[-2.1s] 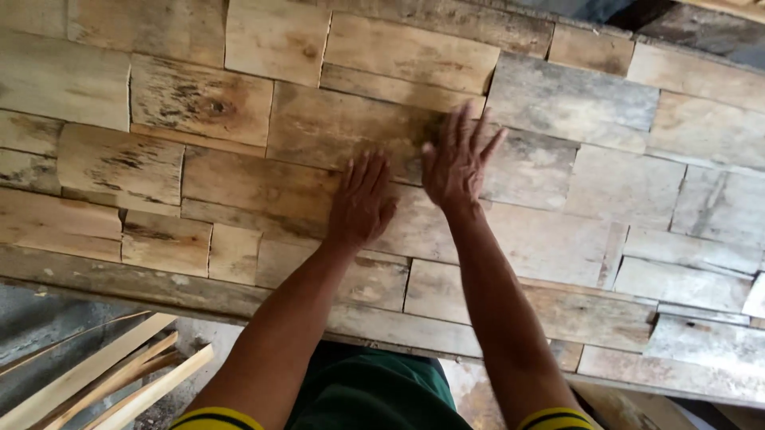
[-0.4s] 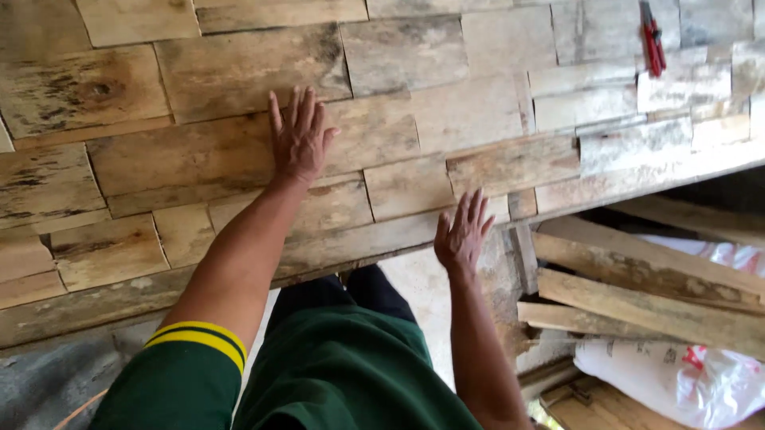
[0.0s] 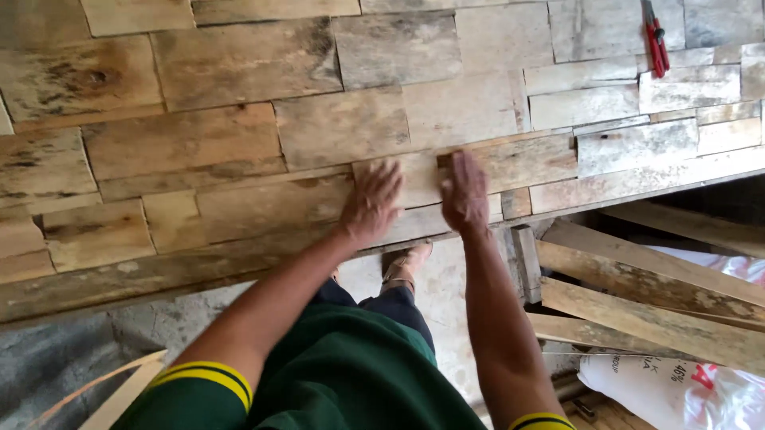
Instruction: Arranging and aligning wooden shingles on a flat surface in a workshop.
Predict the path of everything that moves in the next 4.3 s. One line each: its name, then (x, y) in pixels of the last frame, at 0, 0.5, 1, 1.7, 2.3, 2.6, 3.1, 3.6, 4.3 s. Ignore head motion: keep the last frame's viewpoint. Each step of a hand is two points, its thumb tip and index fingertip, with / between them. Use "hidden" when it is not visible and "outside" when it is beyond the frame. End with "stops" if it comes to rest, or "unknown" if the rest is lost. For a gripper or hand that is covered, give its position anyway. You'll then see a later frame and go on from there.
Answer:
left hand: (399, 212)/(403, 175) (435, 189)/(428, 153) (436, 191)/(428, 158) (439, 195)/(427, 159) (447, 199)/(429, 158) (449, 197)/(431, 160) (436, 193)/(432, 162) (446, 238)/(427, 194) (314, 247)/(262, 253)
right hand: (447, 181)/(459, 153) (465, 222)/(483, 192) (466, 220)/(483, 190) (463, 220)/(483, 191) (461, 243)/(466, 206) (503, 215)/(526, 184) (452, 224)/(451, 182) (439, 199)/(439, 164) (445, 203)/(444, 167)

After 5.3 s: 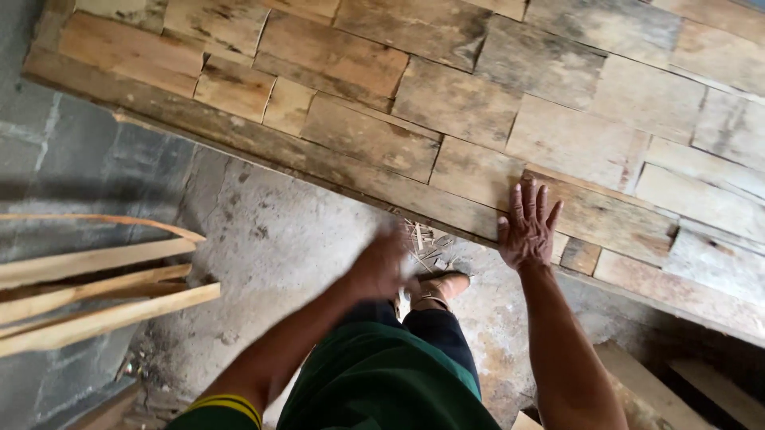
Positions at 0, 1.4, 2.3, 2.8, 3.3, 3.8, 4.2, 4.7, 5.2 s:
left hand: (411, 280)/(410, 235) outside (597, 220)/(606, 187) (598, 220)/(610, 188) (607, 184)/(624, 164) (622, 177)/(638, 153) (625, 174)/(637, 153) (614, 174)/(630, 150) (649, 202)/(664, 157)
right hand: (500, 217)/(516, 184) (578, 307)/(597, 274) (627, 216)/(631, 210) (607, 193)/(611, 197) (655, 191)/(649, 200) (636, 145)/(644, 150) (667, 170)/(669, 164) (666, 158)/(696, 134) (667, 158)/(697, 134)

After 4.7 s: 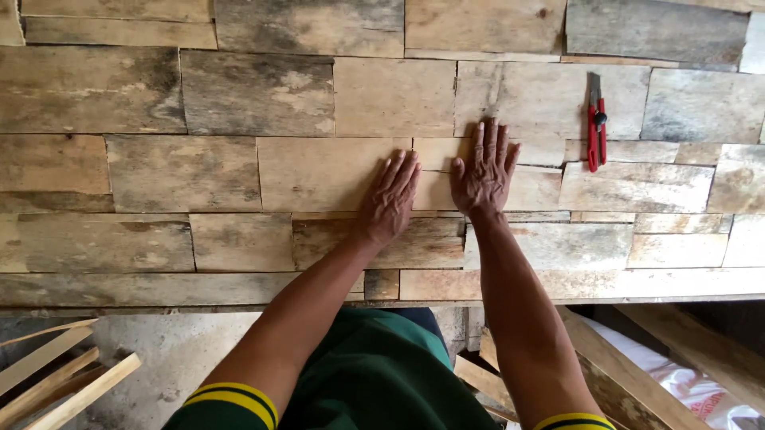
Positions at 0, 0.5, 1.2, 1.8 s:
left hand: (410, 186)/(418, 157) (441, 217)/(444, 163) (426, 159)/(417, 99) (460, 134)/(448, 69)

